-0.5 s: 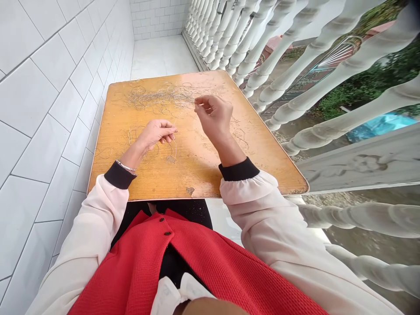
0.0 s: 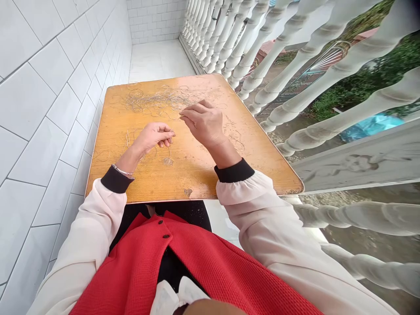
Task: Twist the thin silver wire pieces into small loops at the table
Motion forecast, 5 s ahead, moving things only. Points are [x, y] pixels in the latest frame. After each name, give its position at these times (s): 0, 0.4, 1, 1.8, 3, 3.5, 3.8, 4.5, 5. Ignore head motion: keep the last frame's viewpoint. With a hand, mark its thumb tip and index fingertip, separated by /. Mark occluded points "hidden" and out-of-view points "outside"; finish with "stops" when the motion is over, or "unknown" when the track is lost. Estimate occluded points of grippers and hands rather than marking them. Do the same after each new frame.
thin silver wire piece: [174, 135] [171, 134] [171, 125] [169, 127] [160, 124] [164, 125] [167, 125] [166, 130] [165, 130]
left hand: [173, 135]/[172, 137] [171, 131]/[169, 134] [173, 125]/[169, 126] [170, 124]/[168, 126] [160, 124]/[159, 125] [165, 126]/[164, 125] stops
right hand: [180, 116]/[177, 117] [186, 114]/[179, 119] [179, 118]/[176, 124] [176, 122]/[172, 127] [174, 123]/[171, 128] [177, 123]/[173, 126] [178, 122]/[174, 125] [176, 124]/[170, 130] [174, 124]/[170, 130]

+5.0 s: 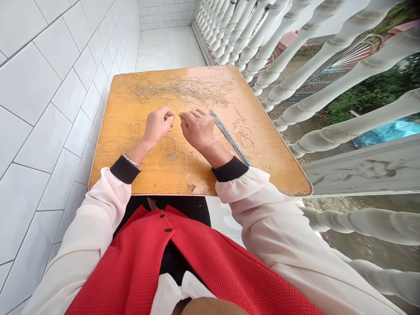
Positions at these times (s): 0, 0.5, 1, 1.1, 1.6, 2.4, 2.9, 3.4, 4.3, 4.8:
thin silver wire piece: [172, 123] [170, 123] [164, 128] [164, 129] [164, 127] [166, 127] [165, 125] [163, 128] stops
left hand: [173, 118]/[172, 120] [173, 116]/[170, 117] [167, 110]/[164, 113] [170, 113]/[168, 116] [166, 112]/[164, 114] [165, 107]/[168, 111] [166, 103]/[169, 114] [164, 104]/[166, 109] [161, 100]/[162, 110] [160, 104]/[161, 115]
right hand: [182, 117]/[177, 123] [180, 115]/[178, 114] [163, 132]/[170, 136] [166, 129]/[171, 133] [174, 129]/[171, 130] [168, 132]/[167, 133] [171, 131]/[170, 137] [177, 128]/[173, 133] [173, 135]/[168, 135] [178, 128]/[174, 132]

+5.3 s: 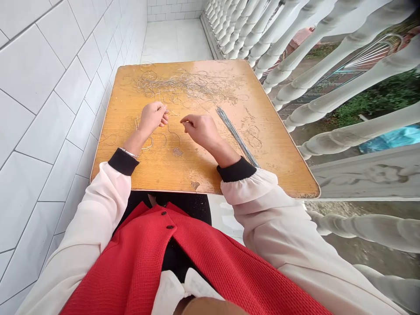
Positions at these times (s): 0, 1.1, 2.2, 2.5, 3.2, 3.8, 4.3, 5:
thin silver wire piece: [168, 125] [174, 127] [197, 120] [196, 119] [192, 119] [170, 122] stops
left hand: [168, 102]/[167, 114] [176, 109]/[176, 116] [194, 126]/[199, 128] [196, 123]/[202, 128] [197, 119]/[202, 124] [172, 96]/[177, 100] [173, 97]/[174, 106] [172, 91]/[168, 114]
right hand: [185, 125]/[178, 127] [192, 102]/[191, 97] [192, 95]/[193, 104] [196, 91]/[195, 103] [189, 99]/[192, 109] [169, 117]/[168, 127] [169, 118]/[173, 126] [171, 129]/[167, 134]

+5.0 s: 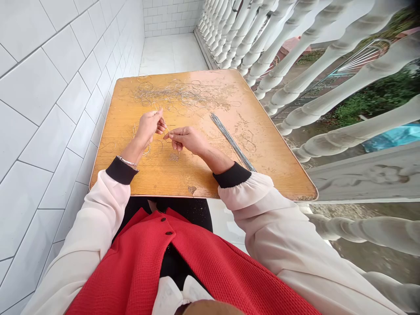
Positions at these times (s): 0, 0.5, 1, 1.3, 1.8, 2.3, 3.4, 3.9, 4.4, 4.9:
left hand: [166, 100]/[163, 122] [165, 104]/[167, 118] [166, 113]/[166, 123] [166, 112]/[167, 120] [165, 112]/[167, 116] [163, 116]/[166, 120] [166, 123]/[167, 122] [165, 107]/[165, 116] [164, 108]/[167, 113] [168, 107]/[171, 114]
right hand: [167, 136]/[164, 140] [170, 131]/[168, 136] [178, 122]/[178, 128] [172, 130]/[174, 133] [169, 138]/[168, 141] [171, 144]/[169, 147] [173, 138]/[170, 142] [174, 138]/[169, 143] [173, 138]/[169, 143] [176, 130]/[175, 136]

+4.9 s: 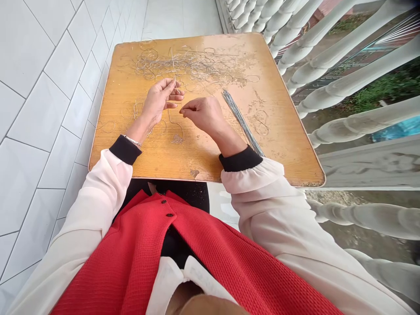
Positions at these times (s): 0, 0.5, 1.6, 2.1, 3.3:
thin silver wire piece: [169, 108] [169, 109] [178, 103] [178, 103] [183, 112]
left hand: [174, 79]/[178, 88] [174, 79]/[176, 88] [172, 95]/[172, 103] [170, 103]/[173, 110] [179, 114]/[181, 119]
right hand: [181, 109]/[180, 116] [180, 113]/[178, 119] [192, 99]/[185, 106] [193, 95]/[188, 103] [197, 92]/[190, 96]

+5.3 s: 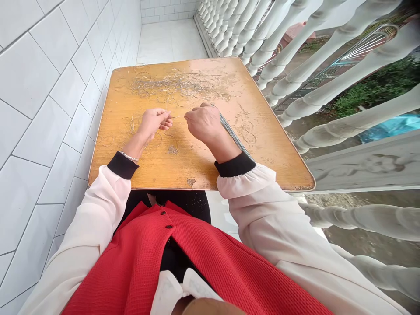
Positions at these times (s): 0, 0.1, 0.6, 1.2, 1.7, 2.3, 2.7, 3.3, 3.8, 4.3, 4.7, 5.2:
thin silver wire piece: [175, 117] [177, 118] [173, 119] [173, 115] [174, 114] [175, 113] [174, 115] [182, 122] [182, 123] [182, 127] [174, 129] [164, 125]
left hand: [169, 111]/[170, 118] [170, 111]/[172, 117] [167, 104]/[169, 110] [172, 109]/[174, 115] [170, 108]/[171, 114] [170, 106]/[172, 109] [171, 104]/[172, 112] [184, 119]/[181, 129] [179, 128]/[180, 129] [179, 133]/[180, 136] [172, 129]/[171, 131] [165, 105]/[166, 110]
right hand: [182, 114]/[181, 123] [183, 113]/[181, 118] [173, 116]/[175, 120] [174, 115]/[172, 123] [176, 113]/[176, 121] [181, 113]/[178, 121] [175, 115]/[176, 122] [185, 111]/[184, 117] [183, 110]/[182, 116] [185, 109]/[185, 114] [182, 112]/[183, 117] [171, 119]/[175, 126]

